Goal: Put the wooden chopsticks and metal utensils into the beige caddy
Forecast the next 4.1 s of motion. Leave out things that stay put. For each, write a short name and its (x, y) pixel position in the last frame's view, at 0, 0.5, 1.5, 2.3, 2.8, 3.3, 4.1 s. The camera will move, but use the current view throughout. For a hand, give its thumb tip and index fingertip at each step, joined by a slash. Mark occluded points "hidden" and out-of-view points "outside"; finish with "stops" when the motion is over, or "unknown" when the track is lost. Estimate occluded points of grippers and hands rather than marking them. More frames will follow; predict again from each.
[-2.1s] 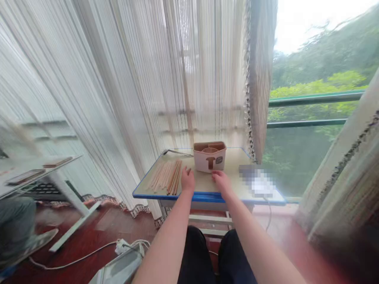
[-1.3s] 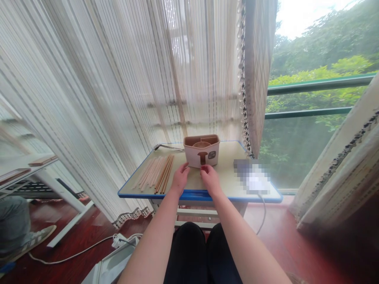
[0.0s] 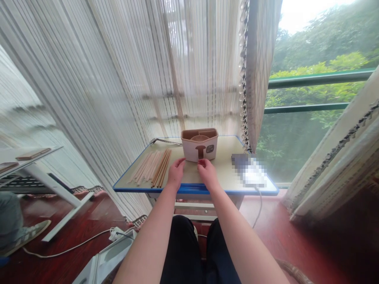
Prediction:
brown wooden chopstick: (166, 168) (166, 168) (166, 168) (166, 170) (169, 170) (173, 170) (173, 172)
left hand: (184, 162)/(185, 159) (185, 162)/(186, 160) (156, 152)/(160, 151) (157, 152)/(163, 155) (160, 152)/(163, 155) (162, 151)/(165, 153) (156, 153)/(158, 152)
right hand: (200, 166)/(198, 162) (200, 166)/(197, 162) (175, 164)/(171, 160) (168, 165)/(165, 164) (168, 165)/(167, 165) (171, 166)/(171, 164) (171, 166)/(169, 168)

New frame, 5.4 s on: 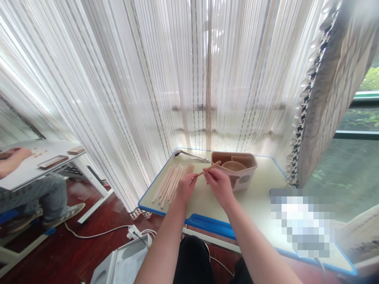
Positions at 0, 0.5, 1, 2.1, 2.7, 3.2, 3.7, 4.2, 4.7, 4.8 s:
brown wooden chopstick: (205, 170) (197, 159) (224, 134) (264, 132) (253, 139) (254, 142) (255, 146) (256, 148) (257, 150) (260, 150)
left hand: (197, 178)/(199, 174) (196, 173)/(199, 172) (218, 161)/(219, 157) (256, 148)/(256, 148) (247, 153)/(248, 152) (247, 152)/(248, 153) (251, 153)/(254, 154) (253, 156)/(254, 155) (252, 156)/(251, 164) (252, 157)/(252, 165)
right hand: (206, 173)/(202, 171) (200, 161)/(196, 159) (225, 142)/(223, 141) (267, 133)/(264, 132) (255, 133)/(252, 132) (255, 132)/(251, 132) (256, 137)/(253, 137) (260, 139)/(256, 140) (260, 147)/(256, 145) (261, 147)/(257, 146)

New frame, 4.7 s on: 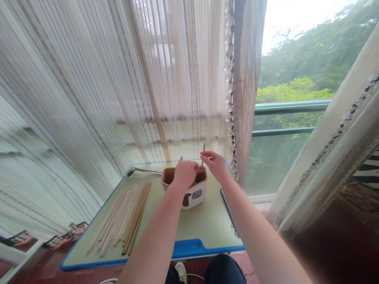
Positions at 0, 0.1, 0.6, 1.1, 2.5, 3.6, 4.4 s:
brown wooden chopstick: (141, 215) (141, 215) (141, 215) (141, 215) (153, 209) (150, 219) (121, 194)
left hand: (198, 165)/(199, 172) (199, 166)/(200, 173) (197, 169)/(199, 168) (133, 209)/(130, 204) (137, 225)/(141, 219) (130, 223)/(137, 216) (117, 223)/(124, 213)
right hand: (202, 156)/(200, 155) (203, 156)/(201, 155) (207, 156)/(206, 152) (151, 210)/(148, 204) (147, 221)/(148, 220) (151, 226)/(144, 220) (102, 207)/(103, 205)

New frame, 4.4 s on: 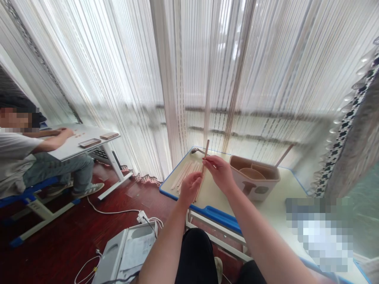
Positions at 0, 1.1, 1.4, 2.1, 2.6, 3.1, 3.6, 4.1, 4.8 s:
brown wooden chopstick: (204, 160) (287, 133) (294, 138) (294, 149) (291, 155) (289, 157) (279, 155) stops
left hand: (200, 178)/(202, 175) (276, 155)/(275, 153) (284, 155)/(283, 154) (280, 163)/(280, 165) (282, 163)/(281, 166) (280, 165)/(282, 166) (275, 165)/(276, 165) (278, 167)/(278, 169) (230, 161)/(228, 155)
right hand: (205, 161)/(203, 161) (291, 132)/(287, 131) (300, 135)/(296, 134) (308, 134)/(306, 124) (299, 146)/(290, 141) (294, 155)/(291, 150) (283, 152)/(278, 149) (283, 158)/(279, 155) (301, 148)/(289, 143)

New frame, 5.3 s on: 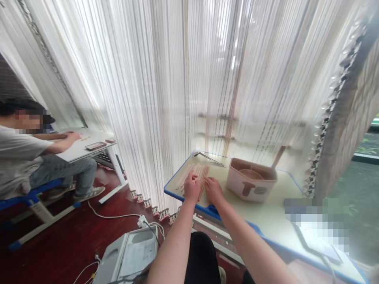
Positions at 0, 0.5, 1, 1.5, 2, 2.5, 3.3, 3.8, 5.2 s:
brown wooden chopstick: hidden (208, 186) (215, 187) (212, 192) (214, 182) (216, 180) (227, 180) (226, 172) (282, 139)
left hand: (196, 180)/(195, 170) (202, 183)/(204, 181) (208, 186)/(206, 184) (204, 182)/(204, 179) (203, 183)/(203, 175) (205, 181)/(203, 176) (203, 178)/(203, 178) (209, 181)/(209, 177) (275, 157)/(275, 157)
right hand: (207, 181)/(204, 178) (210, 186)/(208, 185) (215, 187)/(215, 185) (212, 189)/(210, 191) (218, 188)/(214, 184) (222, 181)/(219, 179) (229, 182)/(228, 177) (229, 173)/(226, 170) (287, 134)/(284, 134)

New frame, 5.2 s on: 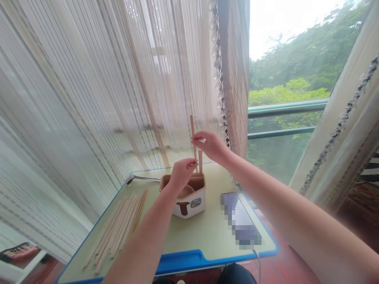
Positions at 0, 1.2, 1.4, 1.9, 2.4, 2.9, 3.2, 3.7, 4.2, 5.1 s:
brown wooden chopstick: (194, 144) (199, 159) (199, 160) (201, 163) stops
brown wooden chopstick: (139, 215) (139, 215) (139, 215) (139, 215) (139, 215) (139, 215) (139, 215) (139, 215) (137, 223) (146, 220)
left hand: (197, 164)/(198, 162) (199, 169)/(200, 167) (200, 169)/(201, 169) (201, 169)/(203, 168) (201, 170)/(202, 169) (201, 172)/(203, 170) (202, 172)/(202, 171) (165, 177)/(163, 170) (111, 216)/(114, 211) (125, 219)/(130, 224)
right hand: (193, 140)/(192, 140) (202, 145)/(199, 140) (201, 147)/(198, 145) (202, 150)/(199, 149) (199, 154)/(198, 150) (199, 154)/(197, 151) (197, 155)/(196, 151) (211, 147)/(219, 135) (139, 227)/(129, 226) (144, 224)/(137, 222)

